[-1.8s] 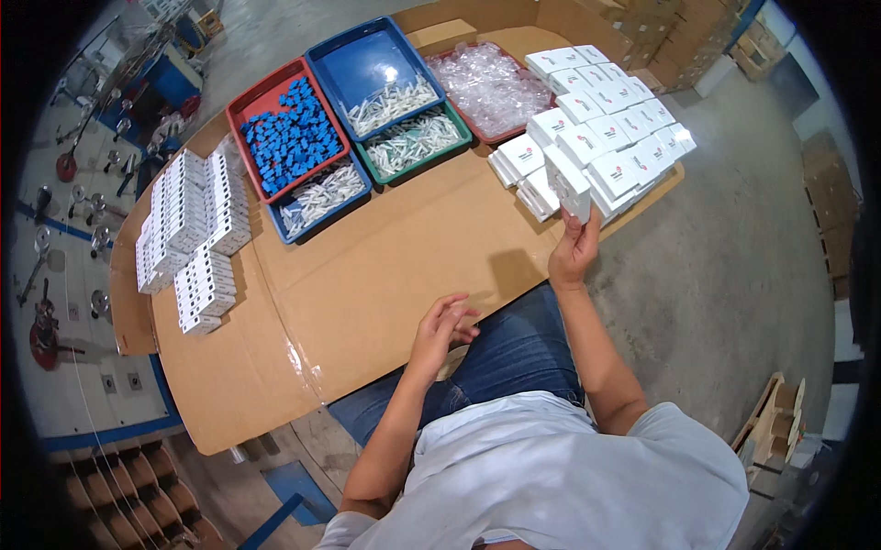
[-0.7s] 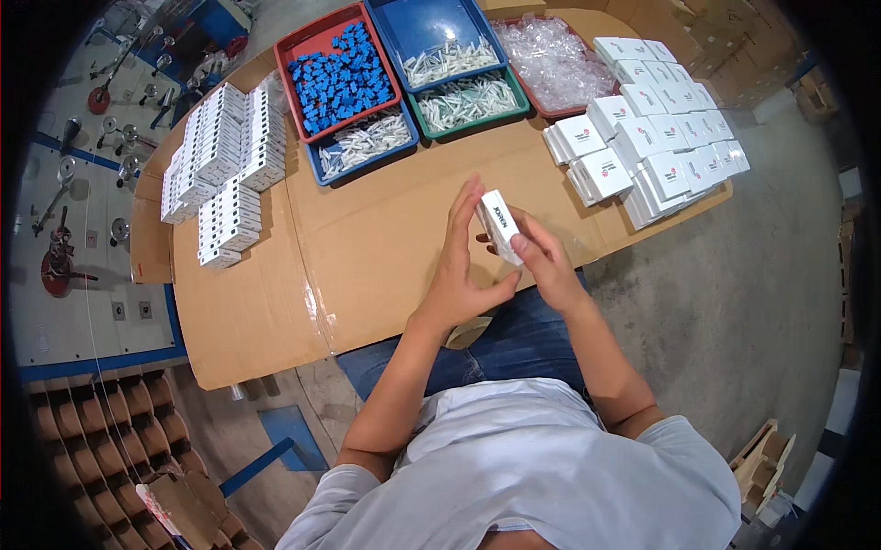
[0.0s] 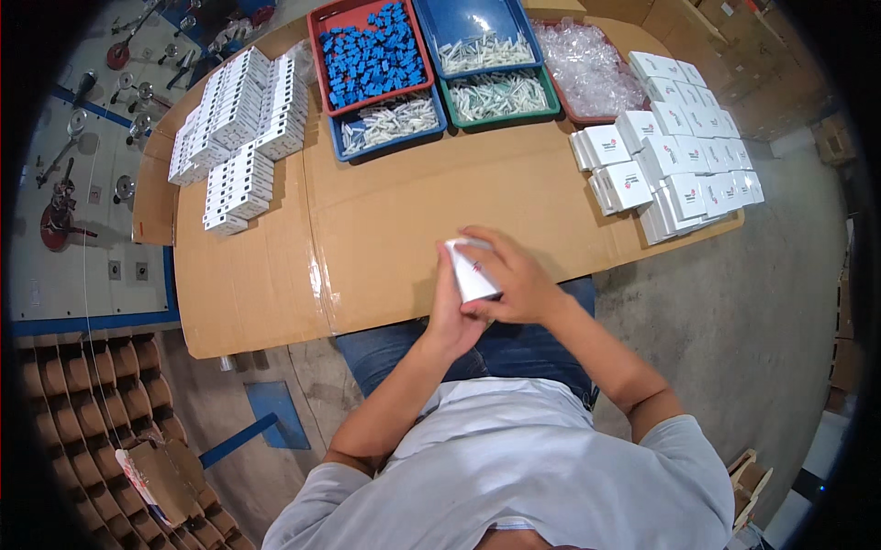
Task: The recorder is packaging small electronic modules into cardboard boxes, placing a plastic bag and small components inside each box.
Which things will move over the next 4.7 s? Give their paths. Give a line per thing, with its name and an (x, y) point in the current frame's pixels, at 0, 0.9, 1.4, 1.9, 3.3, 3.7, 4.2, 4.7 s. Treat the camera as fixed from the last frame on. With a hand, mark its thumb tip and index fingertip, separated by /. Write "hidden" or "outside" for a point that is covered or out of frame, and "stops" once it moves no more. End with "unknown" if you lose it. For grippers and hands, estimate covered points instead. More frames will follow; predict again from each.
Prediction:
white plastic module base: (465, 272) (474, 258) (475, 265) (442, 272) (456, 286) (452, 271) stops
white square module cover: (476, 268) (483, 255) (483, 261) (453, 270) (458, 279) (454, 265) stops
left hand: (439, 245)/(488, 242) (469, 239)/(495, 238) (465, 252)/(492, 246) (434, 268)/(465, 253) (414, 254)/(465, 265) (427, 251)/(465, 263) (424, 252)/(446, 255) (422, 253)/(451, 254)
right hand: (466, 310)/(462, 241) (470, 300)/(471, 225) (471, 307)/(468, 237) (456, 308)/(449, 237) (452, 304)/(452, 272) (456, 287)/(456, 264) (490, 254)/(499, 272) (485, 254)/(477, 241)

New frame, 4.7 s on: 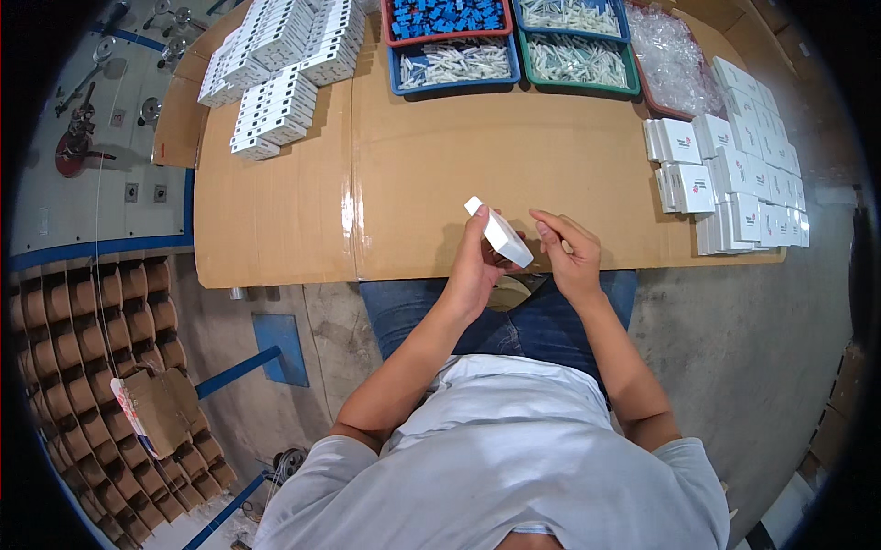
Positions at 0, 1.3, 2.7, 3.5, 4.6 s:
white square module cover: (505, 231) (513, 235) (516, 236) (514, 241) (518, 244)
left hand: (476, 209)/(505, 216) (488, 210)/(518, 219) (499, 230)/(528, 227) (495, 236)/(528, 234) (522, 251)/(491, 195)
right hand: (543, 224)/(537, 209) (501, 268)/(507, 207) (510, 275)/(505, 219) (521, 271)/(504, 224) (528, 228)/(504, 200)

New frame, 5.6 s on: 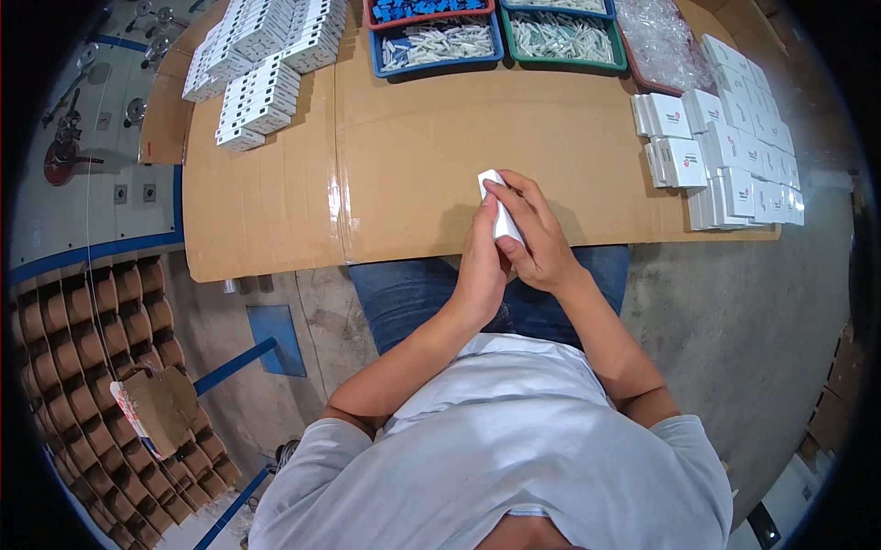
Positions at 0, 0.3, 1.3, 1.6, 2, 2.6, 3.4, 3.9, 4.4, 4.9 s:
white plastic module base: (500, 208) (503, 207) (499, 210) (487, 232) (499, 219) (501, 218) (499, 221) (499, 208) (493, 223) (498, 222)
white square module cover: (507, 206) (511, 206) (510, 204) (495, 229) (510, 219) (512, 218) (514, 216) (511, 204) (510, 226) (515, 223)
left hand: (484, 196)/(514, 198) (493, 202)/(517, 201) (478, 190)/(520, 194) (455, 181)/(512, 191) (479, 191)/(521, 194) (488, 200)/(517, 197) (489, 204)/(517, 203) (519, 238)/(471, 164) (483, 194)/(516, 201) (485, 200)/(519, 200)
right hand: (495, 240)/(489, 185) (506, 241)/(499, 188) (516, 219)/(501, 171) (484, 274)/(484, 182) (487, 266)/(492, 184) (494, 259)/(496, 184) (513, 253)/(499, 188) (524, 234)/(513, 165) (497, 255)/(495, 186) (503, 264)/(499, 190)

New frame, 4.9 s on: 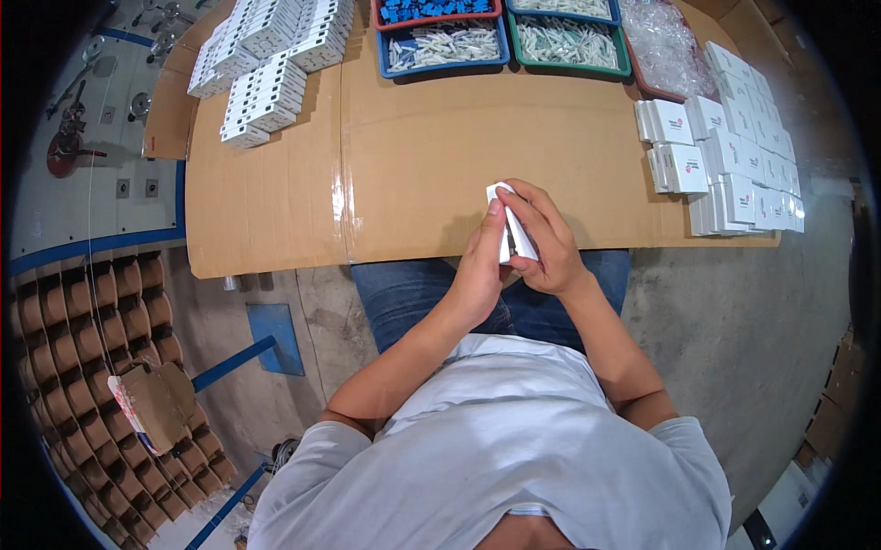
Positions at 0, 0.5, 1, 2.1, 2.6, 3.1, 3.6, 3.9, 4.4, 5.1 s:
white plastic module base: (502, 224) (506, 220) (484, 226) (504, 224) (506, 225) (506, 219) (496, 217) (486, 223) (479, 228) (471, 224)
white square module cover: (519, 225) (520, 221) (505, 222) (520, 217) (523, 214) (520, 222) (504, 214) (496, 219) (489, 223) (503, 221)
left hand: (489, 202)/(523, 203) (488, 201)/(522, 201) (469, 188)/(518, 196) (497, 195)/(526, 203) (496, 193)/(526, 199) (510, 212)/(477, 165) (522, 253)/(483, 177) (511, 272)/(471, 178) (497, 248)/(472, 188) (466, 245)/(457, 177)
right hand: (506, 265)/(504, 192) (520, 254)/(508, 186) (495, 277)/(502, 183) (525, 254)/(517, 185) (535, 245)/(517, 186) (539, 225)/(516, 170) (486, 220)/(485, 186) (483, 209)/(474, 187) (491, 213)/(467, 201) (506, 203)/(484, 190)

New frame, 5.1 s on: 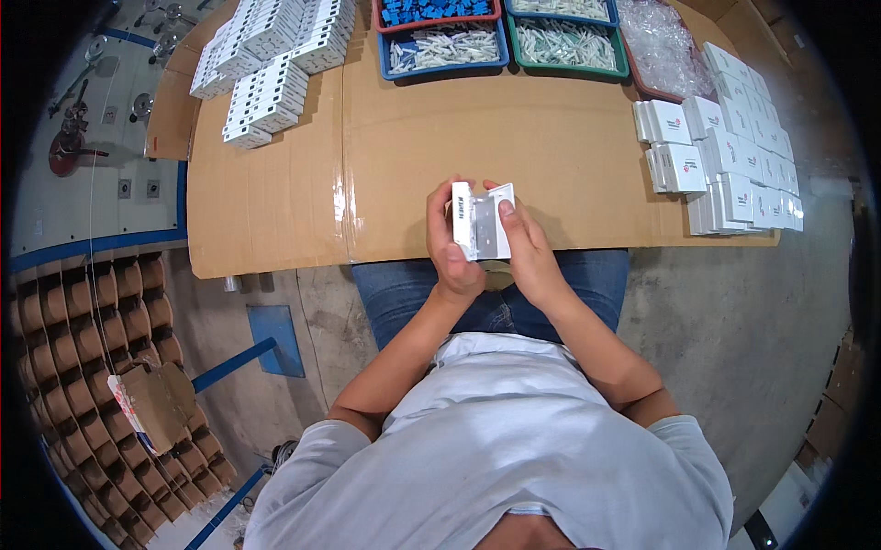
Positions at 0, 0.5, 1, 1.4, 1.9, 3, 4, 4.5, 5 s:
white plastic module base: (471, 223) (477, 193) (449, 170) (451, 161) stops
white square module cover: (502, 220) (533, 192) (535, 160) (533, 159) (539, 151) stops
small clear plastic bag: hidden hidden hidden hidden hidden hidden (699, 56) (593, 158) (579, 162)
left hand: (466, 243)/(457, 177) (466, 203)/(447, 164) (458, 184)/(418, 159) (469, 185)/(418, 151) (466, 185)/(420, 152) (459, 197)/(418, 160) (434, 193)/(410, 170) (568, 134)/(579, 149) (548, 144)/(548, 150)
right hand: (505, 203)/(484, 191) (533, 189)/(528, 167) (540, 163)/(553, 153) (541, 175)/(556, 155) (547, 168)/(559, 151) (665, 45)/(669, 50) (704, 47)/(703, 46) (615, 149)/(618, 143) (611, 151)/(611, 149)

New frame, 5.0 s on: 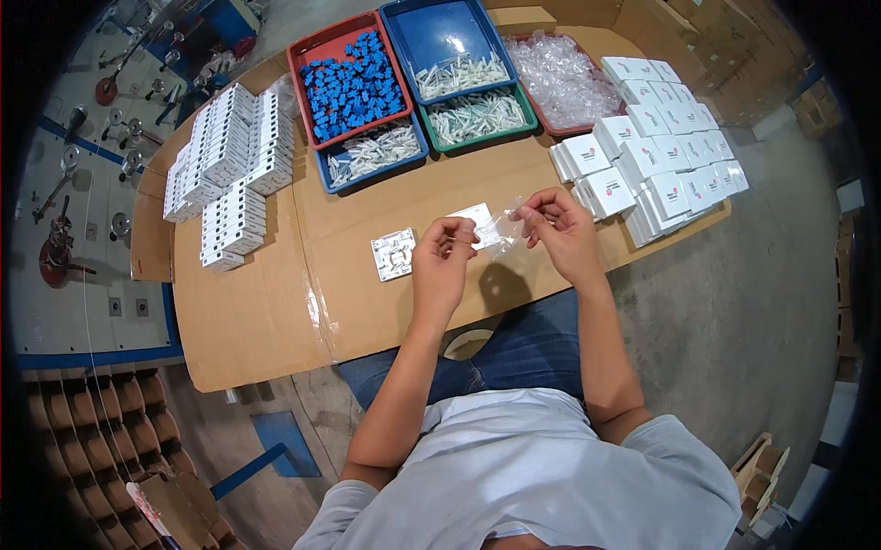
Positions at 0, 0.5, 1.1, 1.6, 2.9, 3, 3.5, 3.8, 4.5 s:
small clear plastic bag: (501, 228) (507, 227) (491, 231) (483, 233) (464, 217) (465, 220) (463, 246) (463, 237) (461, 240)
left hand: (469, 222)/(473, 226) (460, 230)/(468, 238) (451, 227)/(467, 234) (458, 230)/(458, 227) (433, 229)/(436, 223) (430, 231)/(433, 225) (436, 239)/(429, 232) (468, 249)/(462, 243) (455, 246)/(456, 243)
right hand: (526, 209)/(526, 207) (532, 205)/(535, 205) (513, 216)/(515, 218) (503, 222)/(507, 223) (470, 253)/(466, 252) (470, 259)/(463, 255) (487, 235)/(480, 235) (481, 237)/(477, 234) (469, 255)/(463, 242)

